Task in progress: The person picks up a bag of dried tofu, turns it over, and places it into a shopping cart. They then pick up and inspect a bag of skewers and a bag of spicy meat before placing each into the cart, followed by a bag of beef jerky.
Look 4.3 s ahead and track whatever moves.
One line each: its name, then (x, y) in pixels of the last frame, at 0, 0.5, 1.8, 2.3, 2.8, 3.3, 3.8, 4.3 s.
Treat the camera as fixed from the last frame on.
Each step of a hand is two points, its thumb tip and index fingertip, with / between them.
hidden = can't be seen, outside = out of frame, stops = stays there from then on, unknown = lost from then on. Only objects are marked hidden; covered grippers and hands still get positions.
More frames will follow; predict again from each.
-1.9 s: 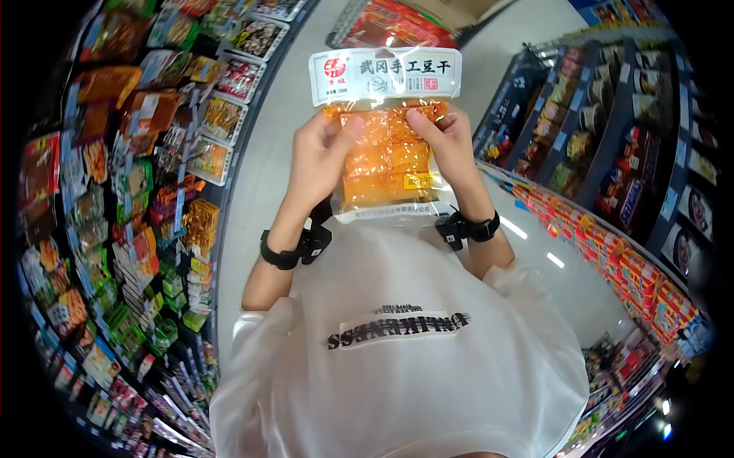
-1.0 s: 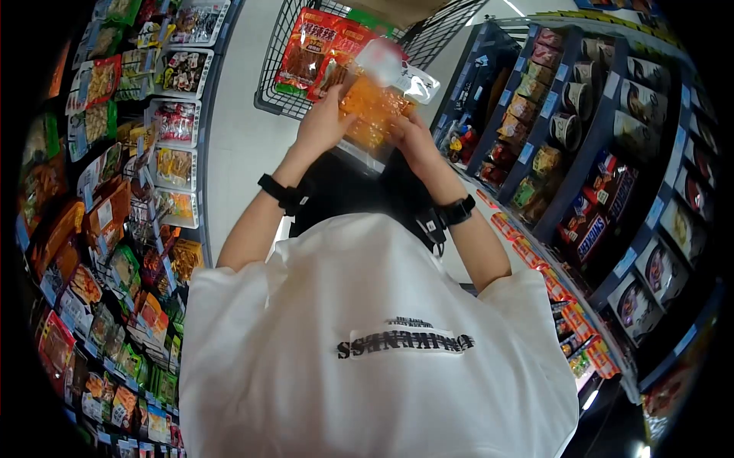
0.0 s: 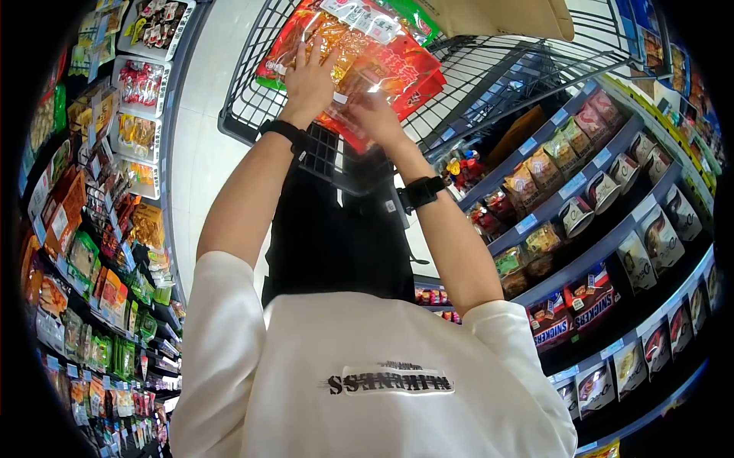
clear dried tofu bag with white header: (342, 48) (323, 57) (323, 86) stops
left hand: (323, 80)/(335, 50) (304, 110)/(307, 82) (292, 258)/(289, 241) (233, 296)/(233, 289) (227, 313)/(227, 305) (212, 329)/(209, 322) (148, 376)/(143, 370) (129, 423)/(126, 418)
right hand: (352, 108)/(357, 100) (348, 164)/(353, 153) (358, 212)/(358, 196) (328, 241)/(326, 230) (284, 270)/(288, 269) (220, 282)/(218, 272) (141, 348)/(133, 340) (120, 444)/(109, 433)

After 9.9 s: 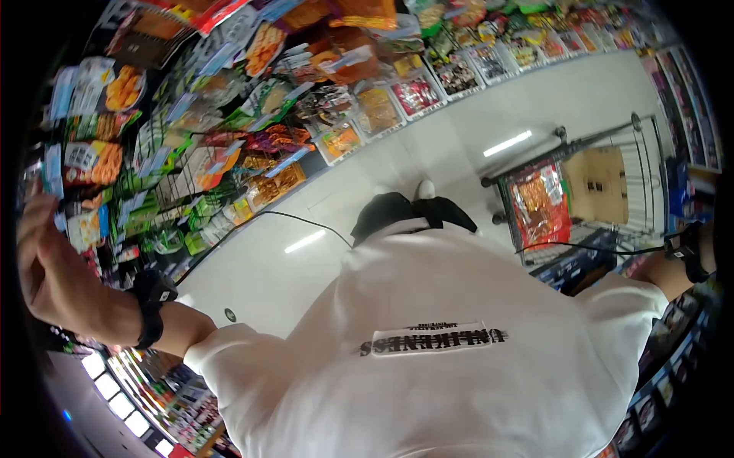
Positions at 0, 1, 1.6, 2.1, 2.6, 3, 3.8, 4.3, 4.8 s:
left hand: (45, 238)/(51, 211) (102, 171)/(100, 170) (71, 99)/(85, 119) (73, 82)/(86, 86) unknown

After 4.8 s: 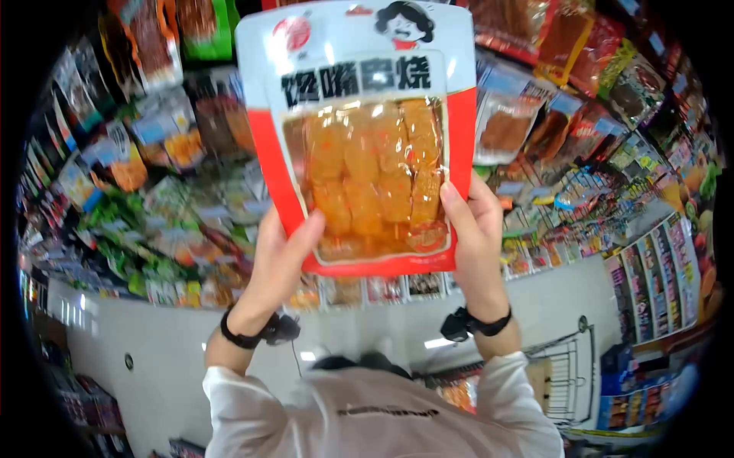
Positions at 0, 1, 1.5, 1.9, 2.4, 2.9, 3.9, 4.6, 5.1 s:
red and white skewer snack bag: (361, 143) (229, 370) outside outside outside outside (470, 417) (462, 416) (457, 414)
left hand: (311, 215)/(310, 184) (235, 383)/(255, 360) (333, 457)/(366, 445) outside outside (445, 457)/(459, 444) (459, 413)/(468, 403) (455, 421)/(459, 416) (426, 414)/(431, 408)
right hand: (446, 184)/(436, 159) (226, 426)/(228, 400) outside outside outside outside (457, 436)/(457, 439) (454, 445)/(452, 446) (438, 450)/(440, 449)

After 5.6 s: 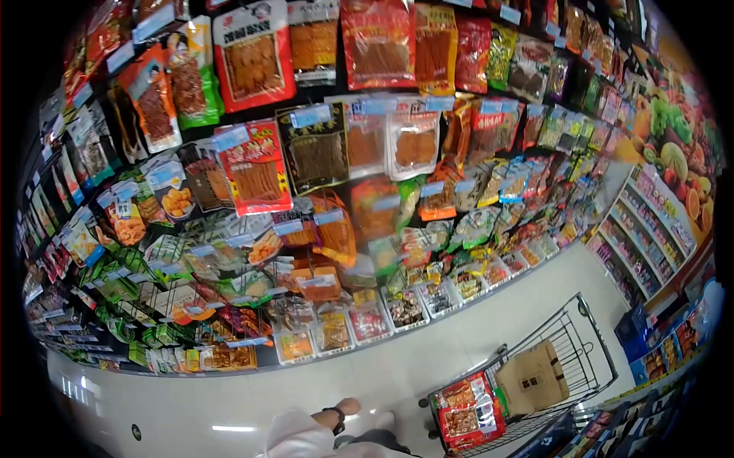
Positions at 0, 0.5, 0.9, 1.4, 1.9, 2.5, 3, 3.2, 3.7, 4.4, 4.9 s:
red and white skewer snack bag: (253, 55) (253, 55) (253, 55) (253, 55) (253, 55) (253, 55) (251, 54) (252, 55) (242, 56) (243, 61) (226, 114)
left hand: (359, 408)/(357, 409) (351, 449)/(351, 446) unknown
right hand: (437, 455)/(438, 452) outside unknown

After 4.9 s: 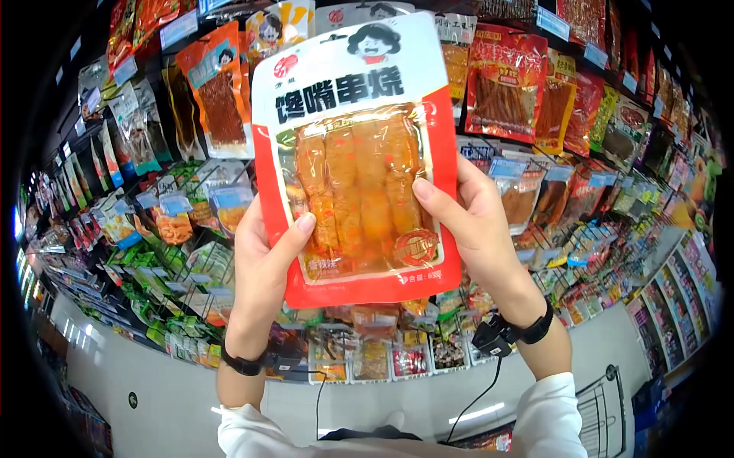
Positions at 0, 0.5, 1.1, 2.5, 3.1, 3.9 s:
red and white skewer snack bag: (357, 163) (222, 339) outside outside outside outside
left hand: (307, 215)/(298, 190) (214, 364)/(223, 328) outside outside outside outside
right hand: (418, 183)/(408, 162) (265, 359)/(267, 331) outside outside outside outside

